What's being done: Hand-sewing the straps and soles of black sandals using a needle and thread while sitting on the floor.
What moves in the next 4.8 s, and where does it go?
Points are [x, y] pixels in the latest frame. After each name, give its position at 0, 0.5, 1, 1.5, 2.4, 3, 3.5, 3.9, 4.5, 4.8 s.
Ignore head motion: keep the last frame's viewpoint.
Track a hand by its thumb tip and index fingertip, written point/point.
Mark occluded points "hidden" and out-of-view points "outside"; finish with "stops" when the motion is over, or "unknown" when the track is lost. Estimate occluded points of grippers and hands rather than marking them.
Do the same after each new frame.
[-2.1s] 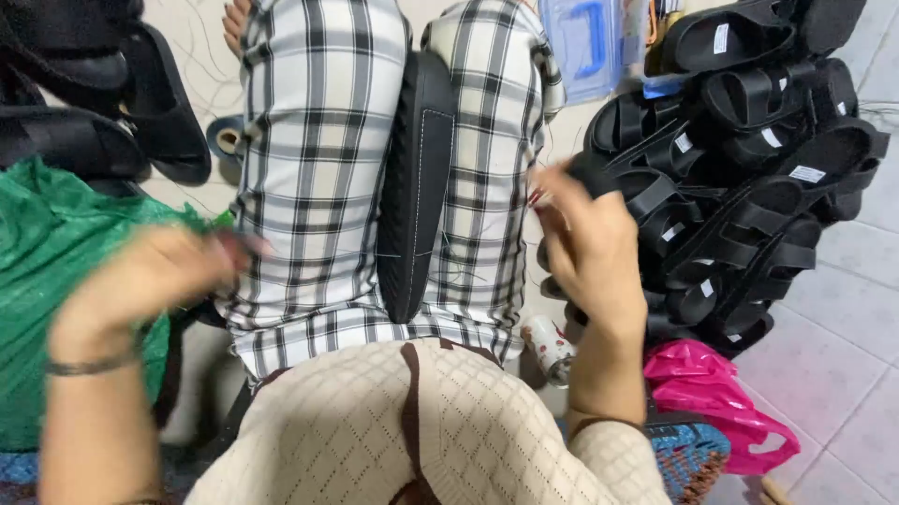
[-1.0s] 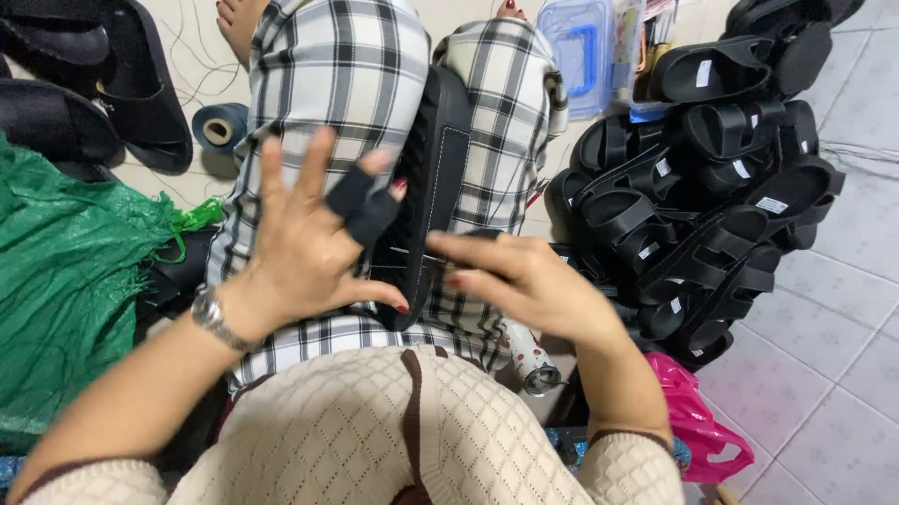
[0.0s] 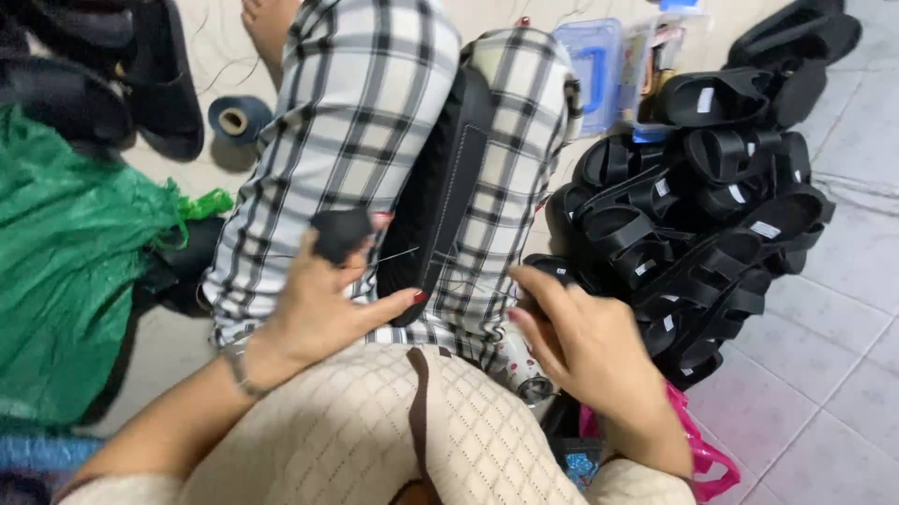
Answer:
wooden-handled sewing awl: [523, 296] [492, 289] [509, 267] [526, 243] [485, 255] [469, 251] [455, 245] [517, 281] [475, 303] [448, 288]
length of sewing thread: [402, 254] [411, 252] [442, 257] [446, 256] [405, 251] [400, 252] [413, 241] [405, 242] [435, 243] [425, 241]
left hand: [414, 297]/[385, 221] [419, 307]/[396, 230] [194, 221]/[208, 161] [405, 270]/[360, 243] [391, 291]/[403, 143] [412, 305]/[430, 170] [396, 256]/[406, 233] [422, 280]/[410, 224] [413, 287]/[404, 211] [395, 257]/[390, 222]
right hand: [516, 316]/[517, 271] [497, 290]/[473, 274] [591, 215]/[583, 209] [493, 249]/[488, 260] [482, 272]/[453, 240] [473, 262]/[439, 232] [463, 254]/[457, 245] [537, 303]/[517, 257] [486, 310]/[478, 296] [467, 265]/[459, 248]

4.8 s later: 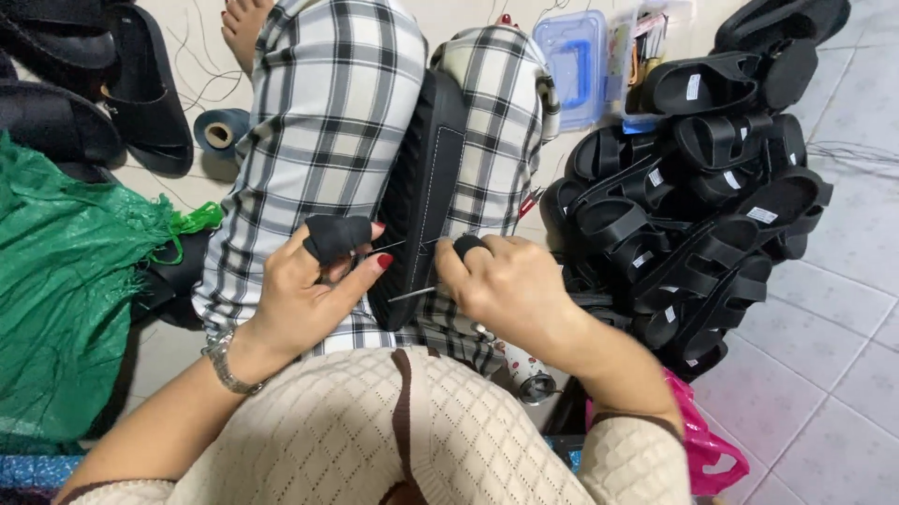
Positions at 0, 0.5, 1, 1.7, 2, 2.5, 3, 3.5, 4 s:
black sandal with white stitching: [423, 199] [423, 199] [423, 199] [401, 198] [404, 197] [411, 205] [417, 204] [418, 195] [413, 210]
wooden-handled sewing awl: [435, 289] [468, 262] [514, 244] [418, 219] [449, 216] [460, 230] [470, 243] [453, 244] [435, 246]
length of sewing thread: [410, 243] [418, 241] [442, 254] [415, 251] [402, 250] [379, 248] [381, 245] [388, 252] [395, 259]
left hand: [381, 260]/[373, 226] [365, 275]/[320, 274] [380, 283]/[343, 270] [413, 321]/[351, 305] [386, 343]/[334, 323] [213, 172]/[131, 50] [393, 299]/[406, 143] [395, 294]/[413, 158] [372, 279]/[383, 257]
right hand: [454, 265]/[445, 248] [451, 262]/[451, 210] [471, 239]/[464, 245] [390, 208]/[441, 155] [420, 244]/[443, 198] [487, 267]/[468, 231] [481, 257]/[437, 232] [463, 267]/[426, 227] [445, 255]/[439, 243]

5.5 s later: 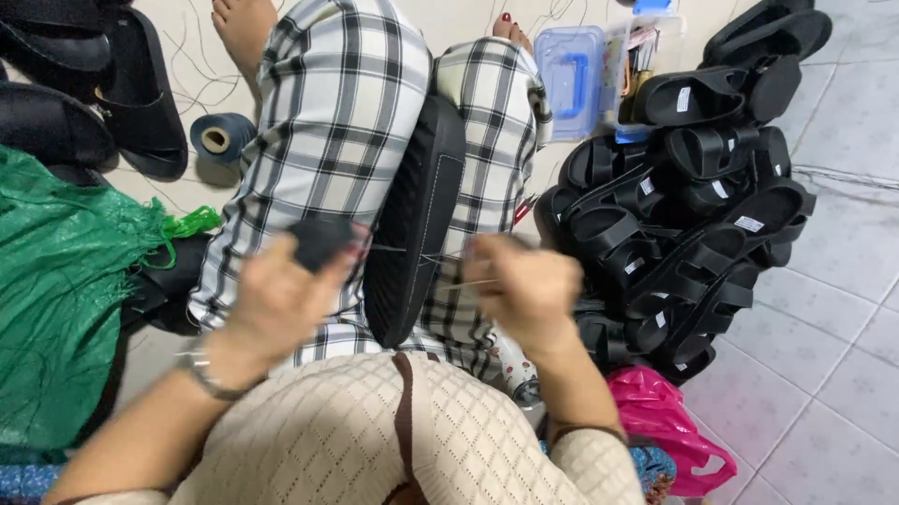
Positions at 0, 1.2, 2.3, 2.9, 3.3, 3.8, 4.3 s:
black sandal with white stitching: [416, 222] [415, 219] [424, 200] [428, 210] [427, 205] [426, 215] [426, 215]
wooden-handled sewing awl: [486, 282] [461, 262] [576, 157] [483, 246] [468, 248] [445, 237] [448, 240]
length of sewing thread: [421, 255] hidden [465, 246] [396, 247] [390, 245] [399, 247] [397, 253]
left hand: [328, 241]/[325, 218] [372, 298]/[326, 329] [283, 144]/[269, 89] [410, 308]/[418, 150] [410, 300]/[430, 154] [369, 274]/[348, 275] [378, 284]/[368, 253]
right hand: [494, 269]/[503, 249] [422, 235]/[423, 245] [567, 169]/[558, 154] [486, 259]/[449, 235] [485, 270]/[441, 230] [463, 246]/[458, 232] [463, 256]/[462, 246]

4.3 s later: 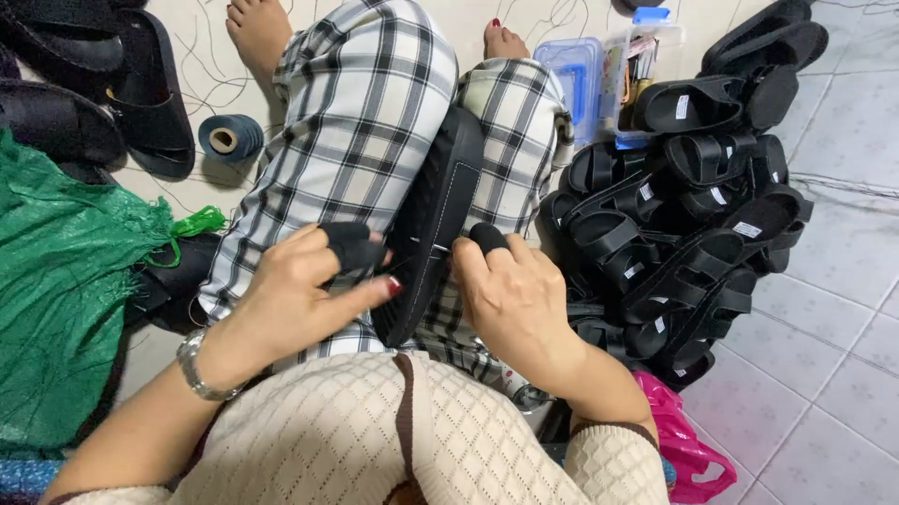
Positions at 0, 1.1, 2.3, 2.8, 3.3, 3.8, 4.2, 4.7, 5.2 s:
wooden-handled sewing awl: [449, 248] [505, 281] [503, 273] [511, 250] [499, 251] [489, 251] [463, 250] [446, 240] [441, 240]
length of sewing thread: [400, 261] [405, 246] [426, 248] [438, 257] [415, 258] [407, 248] [400, 245] [418, 246] [409, 252]
left hand: [381, 290]/[372, 260] [412, 290]/[398, 230] [359, 263]/[323, 247] [398, 288]/[357, 280] [190, 171]/[141, 190] [409, 295]/[435, 156] [415, 300]/[436, 163] [387, 267]/[399, 245] [391, 263]/[400, 236]
right hand: [465, 264]/[463, 255] [523, 304]/[505, 265] [498, 263]/[503, 225] [469, 242]/[461, 255] [524, 256]/[513, 221] [487, 271]/[455, 238] [477, 272]/[441, 234] [463, 258]/[459, 249] [472, 263]/[455, 247]

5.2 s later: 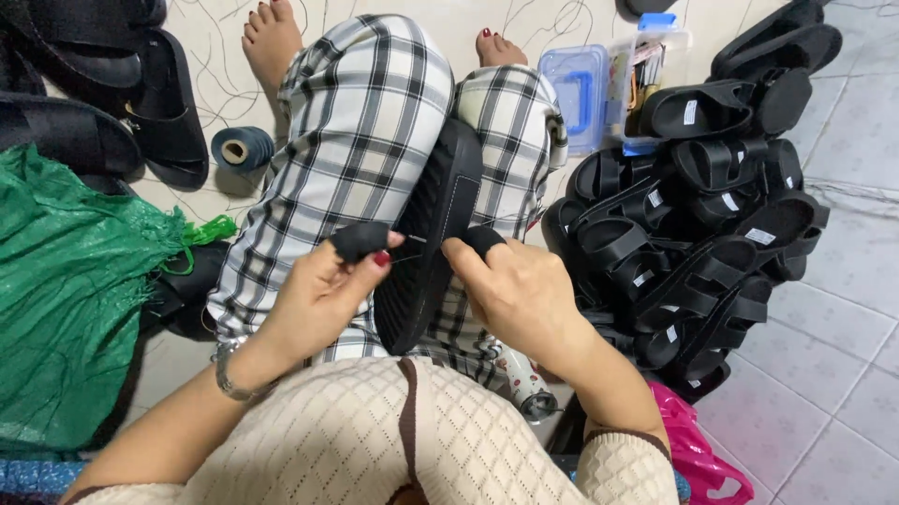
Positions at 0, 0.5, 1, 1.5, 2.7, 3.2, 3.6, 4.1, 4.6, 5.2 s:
black sandal with white stitching: [431, 236] [431, 236] [432, 231] [426, 237] [426, 237] [421, 234] [399, 237] [418, 232] stops
wooden-handled sewing awl: [438, 244] [456, 256] [473, 268] [490, 280] [526, 251] [465, 191] [440, 187] [599, 229] [471, 238] [480, 245]
length of sewing thread: [406, 257] [414, 254] [422, 252] [431, 249] [436, 252] hidden hidden hidden [402, 237] [390, 241]
left hand: [389, 267]/[397, 240] [410, 280]/[410, 256] [425, 289]/[408, 262] [416, 299]/[387, 212] [398, 271]/[378, 254] [418, 341]/[357, 313] [397, 341]/[350, 301] [228, 370]/[175, 334] [319, 271]/[276, 153] [401, 291]/[413, 138]
right hand: [469, 266]/[451, 250] [472, 278]/[448, 253] [482, 282]/[449, 256] [470, 269]/[496, 230] [493, 250]/[484, 261] [419, 192]/[473, 154] [397, 186]/[432, 150] [595, 229]/[599, 209] [490, 257]/[456, 229] [483, 263]/[447, 230]

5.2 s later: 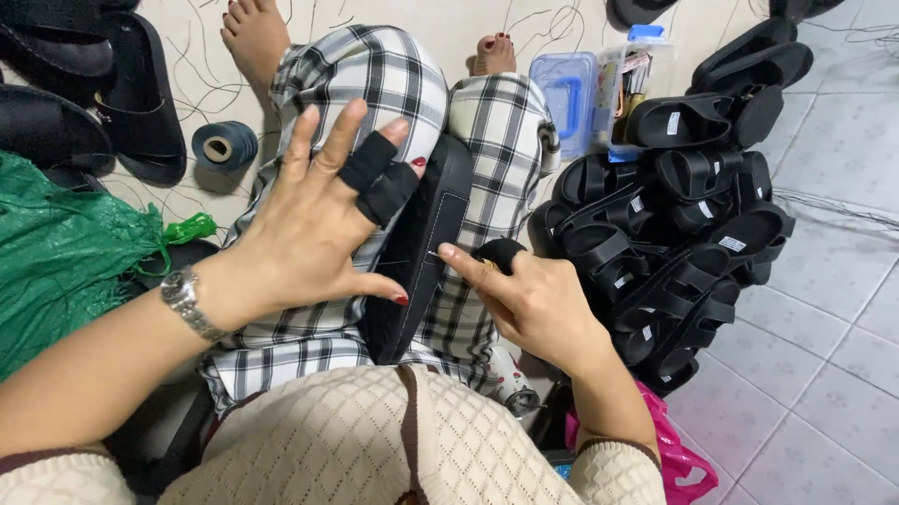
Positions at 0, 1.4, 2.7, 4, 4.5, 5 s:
wooden-handled sewing awl: [480, 264] [439, 247] [472, 270] hidden [505, 299] [498, 235]
length of sewing thread: [393, 262] hidden hidden [446, 297] [442, 264] hidden
left hand: [401, 309]/[421, 162] [416, 310]/[412, 292] [419, 303]/[395, 253] [304, 236]/[289, 224] [373, 322]/[383, 286] [396, 304]/[347, 318]
right hand: [482, 281]/[449, 250] [463, 263]/[451, 250] [519, 303]/[474, 258] [547, 253]/[547, 248] [467, 290]/[468, 285] [462, 212]/[463, 223]

